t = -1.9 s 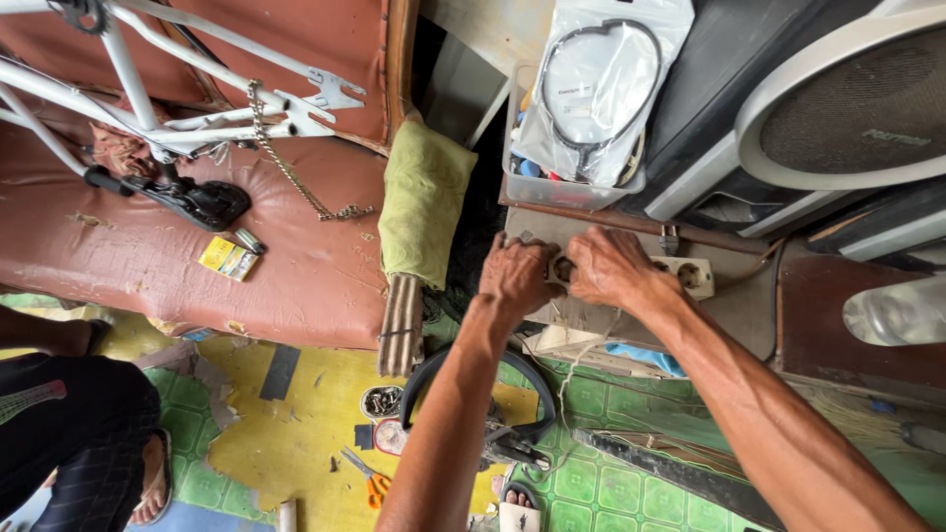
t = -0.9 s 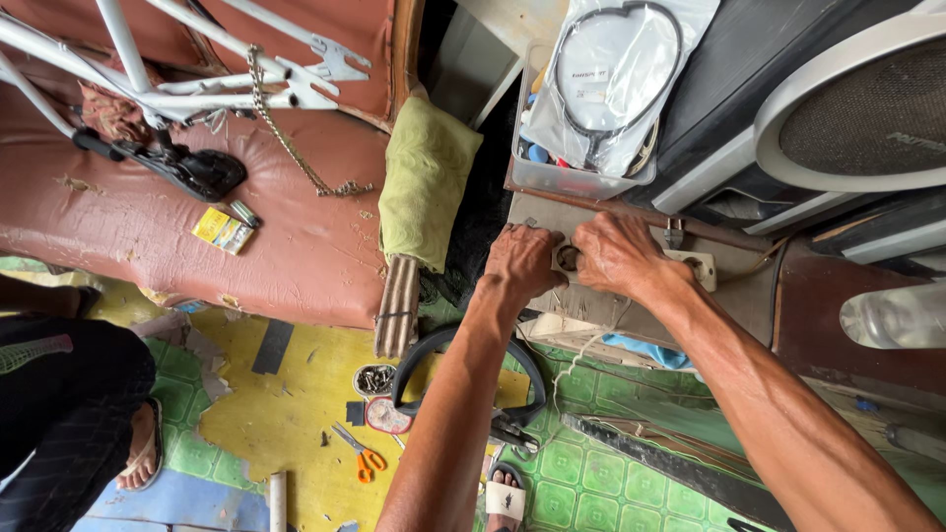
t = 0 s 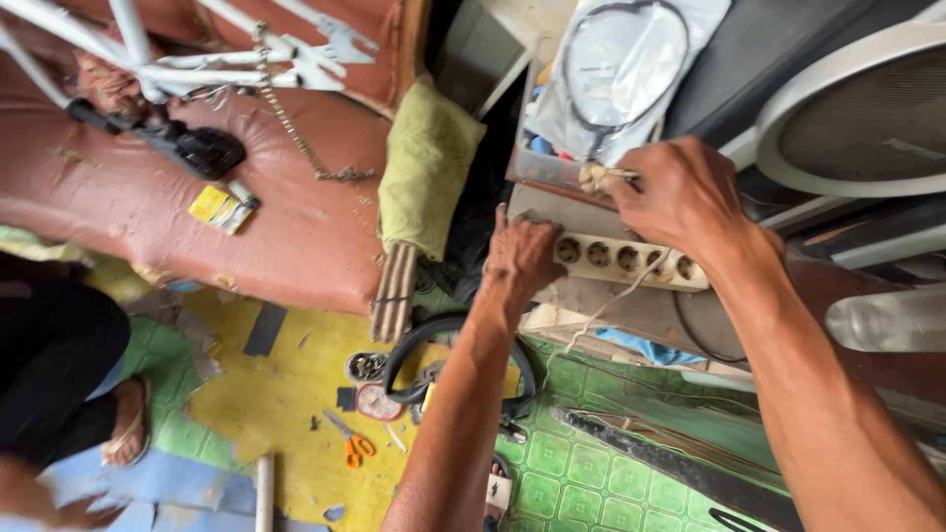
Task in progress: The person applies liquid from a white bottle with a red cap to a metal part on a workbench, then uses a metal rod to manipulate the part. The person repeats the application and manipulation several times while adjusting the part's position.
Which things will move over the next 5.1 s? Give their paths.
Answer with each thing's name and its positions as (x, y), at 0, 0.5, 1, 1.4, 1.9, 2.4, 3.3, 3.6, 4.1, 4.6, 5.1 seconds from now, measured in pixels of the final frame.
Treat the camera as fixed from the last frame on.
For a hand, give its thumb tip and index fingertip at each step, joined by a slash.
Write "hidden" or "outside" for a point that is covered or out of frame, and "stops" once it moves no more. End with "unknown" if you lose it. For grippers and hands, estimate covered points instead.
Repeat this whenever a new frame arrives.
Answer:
white bottle with red cap: hidden (423, 512) (423, 512) (423, 512) (423, 512) (423, 512) (423, 512) (423, 512) (423, 512) (421, 512) (440, 485)
cream electrical plug with cord: (594, 177) (447, 286) (404, 271) (368, 257) (368, 257) hidden hidden hidden hidden hidden hidden
left hand: (561, 276)/(556, 241) (398, 448)/(389, 421) (423, 524)/(406, 487) outside/(360, 509) outside (404, 489)/(384, 478) (347, 384)/(347, 383) (343, 385)/(348, 385) (368, 390)/(347, 401) (377, 405)/(358, 400) (363, 413)/(345, 415)
right hand: (621, 184)/(633, 181) (468, 288)/(464, 277) (447, 351)/(443, 330) outside outside (509, 523)/(509, 506) (476, 454)/(471, 443) (477, 462)/(468, 449) (433, 523)/(424, 463) (420, 518)/(415, 479) (432, 482)/(434, 456)

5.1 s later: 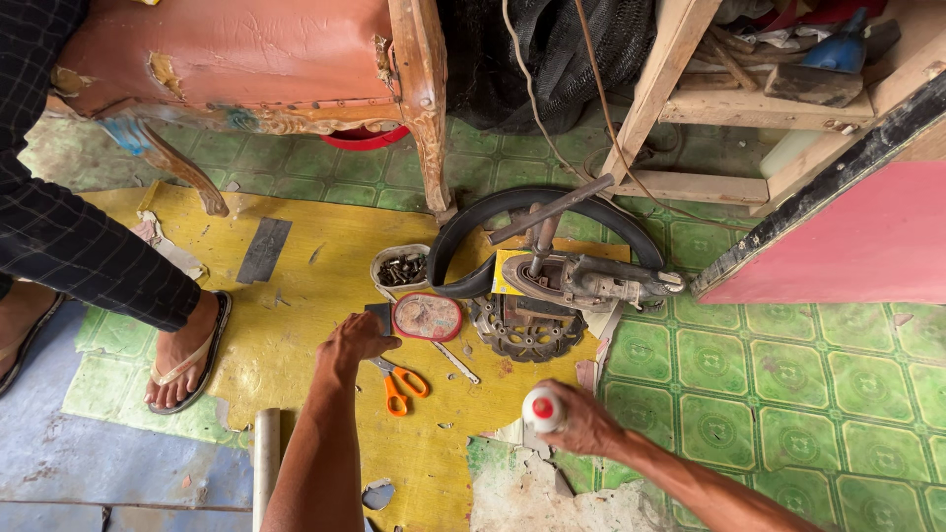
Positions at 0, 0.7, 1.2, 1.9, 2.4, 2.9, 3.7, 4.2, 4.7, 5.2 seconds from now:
white bottle with red cap: (544, 409) (560, 394) (559, 396) (556, 398) (550, 406) (552, 398) (552, 396) (553, 382) (555, 376) (545, 394)
left hand: (407, 346)/(382, 352) (403, 343)/(387, 340) (405, 343)/(386, 344) (401, 342)/(384, 338) (401, 341)/(386, 339) (402, 340)/(387, 337) stops
right hand: (528, 437)/(524, 397) (542, 424)/(551, 363) (542, 425)/(548, 364) (539, 427)/(541, 376) (535, 433)/(541, 391) (533, 425)/(537, 379) (523, 415)/(541, 382) (530, 386)/(538, 387) (540, 363)/(539, 373) (523, 411)/(533, 388)

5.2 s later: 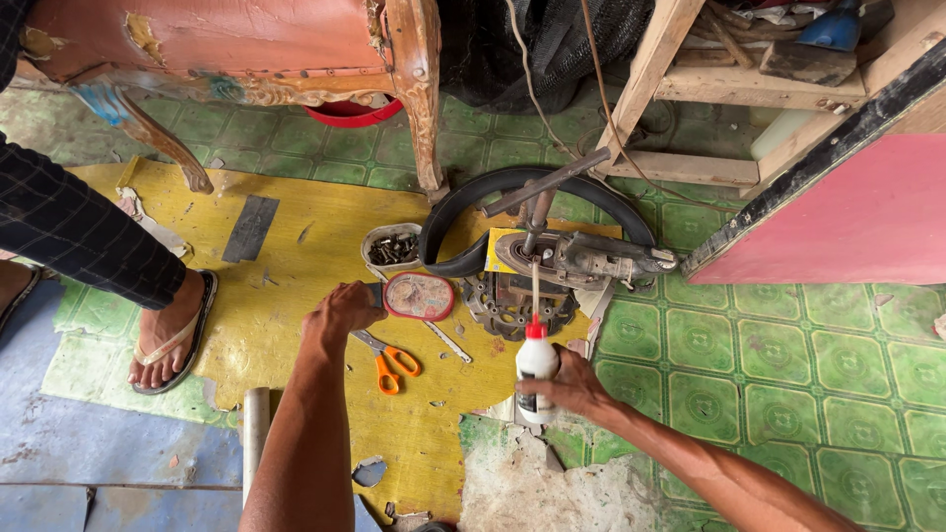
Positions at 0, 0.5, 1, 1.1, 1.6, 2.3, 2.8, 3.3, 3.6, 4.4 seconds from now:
white bottle with red cap: (537, 372) (540, 388) (553, 387) stops
left hand: (393, 316)/(375, 311) (393, 316)/(374, 314) (392, 318)/(372, 321) (390, 316)/(373, 315) (394, 316)/(375, 312) (424, 309)/(394, 294) (440, 213)/(432, 212) (496, 202)/(493, 198) (500, 204)/(491, 202) (505, 203)/(482, 219)
right hand: (515, 390)/(525, 368) (533, 419)/(531, 368) (557, 423)/(545, 352) (569, 418)/(555, 351) (609, 388)/(601, 356) (598, 338)/(610, 341) (661, 238)/(681, 232) (618, 252)/(622, 245) stops

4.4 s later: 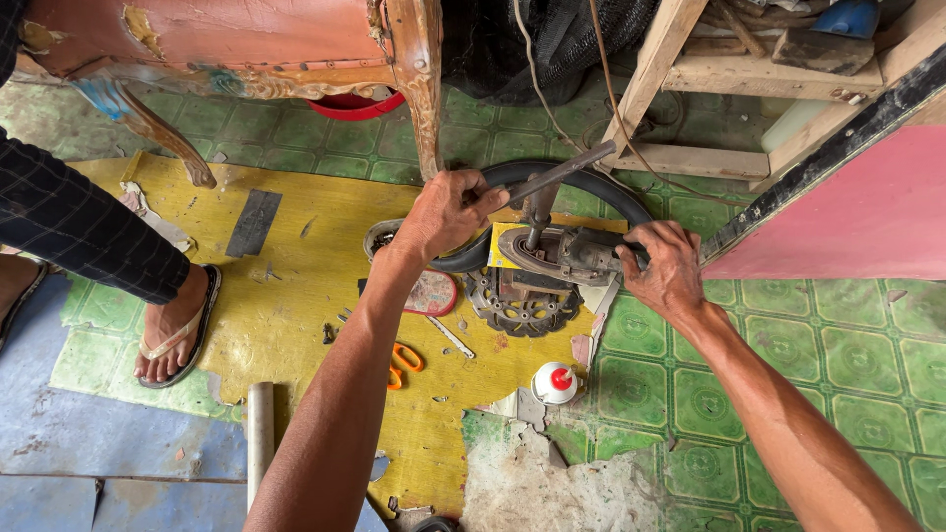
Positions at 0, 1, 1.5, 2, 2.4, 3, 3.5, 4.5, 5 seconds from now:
left hand: (508, 197)/(484, 214) (504, 194)/(481, 215) (503, 194)/(480, 217) (503, 194)/(480, 217) (504, 193)/(479, 216) (503, 194)/(480, 218) (502, 195)/(481, 218) (483, 215)/(472, 242) (486, 201)/(504, 231)
right hand: (623, 251)/(626, 240) (622, 251)/(626, 242) (621, 251)/(624, 242) (621, 251)/(624, 242) (621, 250)/(625, 243) (622, 251)/(626, 244) (621, 251)/(626, 244) (625, 266)/(632, 258) (628, 271)/(635, 262)

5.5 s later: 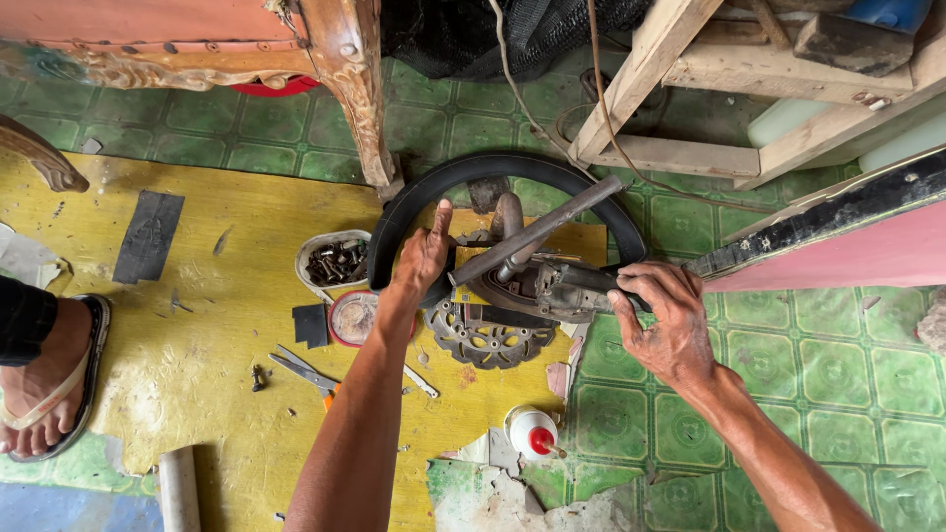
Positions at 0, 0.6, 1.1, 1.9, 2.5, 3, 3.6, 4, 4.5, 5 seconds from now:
left hand: (443, 200)/(439, 246) (465, 204)/(435, 227) (462, 205)/(451, 225) (465, 232)/(451, 229) (406, 293)/(389, 279) (376, 318)/(365, 304) (388, 319)/(377, 300) (384, 321)/(376, 301) (385, 317)/(376, 298) (380, 322)/(370, 307)
right hand: (612, 299)/(620, 287) (616, 296)/(623, 286) (615, 296)/(621, 285) (614, 291)/(620, 283) (623, 315)/(620, 286) (567, 439)/(554, 365) (514, 446)/(523, 367) (505, 444)/(513, 379) (495, 420)/(510, 365) (503, 420)/(515, 369)

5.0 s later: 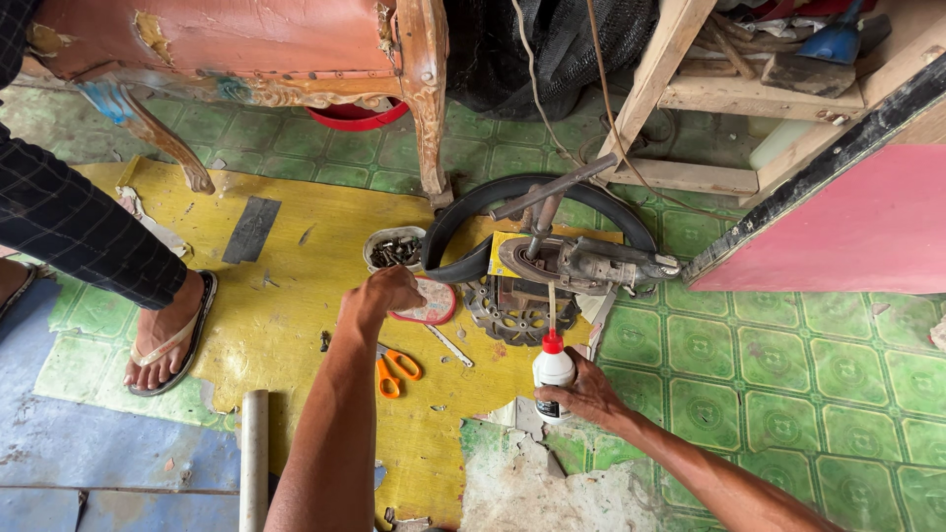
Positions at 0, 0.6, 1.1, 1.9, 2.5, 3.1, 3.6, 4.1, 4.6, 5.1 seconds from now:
white bottle with red cap: (553, 377) (549, 380) (551, 375) (553, 362) (557, 361) (547, 384) (541, 405) stops
right hand: (529, 394)/(541, 357) (525, 389)/(539, 368) (526, 382)/(540, 368) (539, 353)/(539, 365) (541, 352)/(541, 361) (532, 407)/(543, 362) (557, 433)/(542, 392) (618, 389)/(614, 363) (611, 381)/(603, 351) (610, 383)/(602, 357)

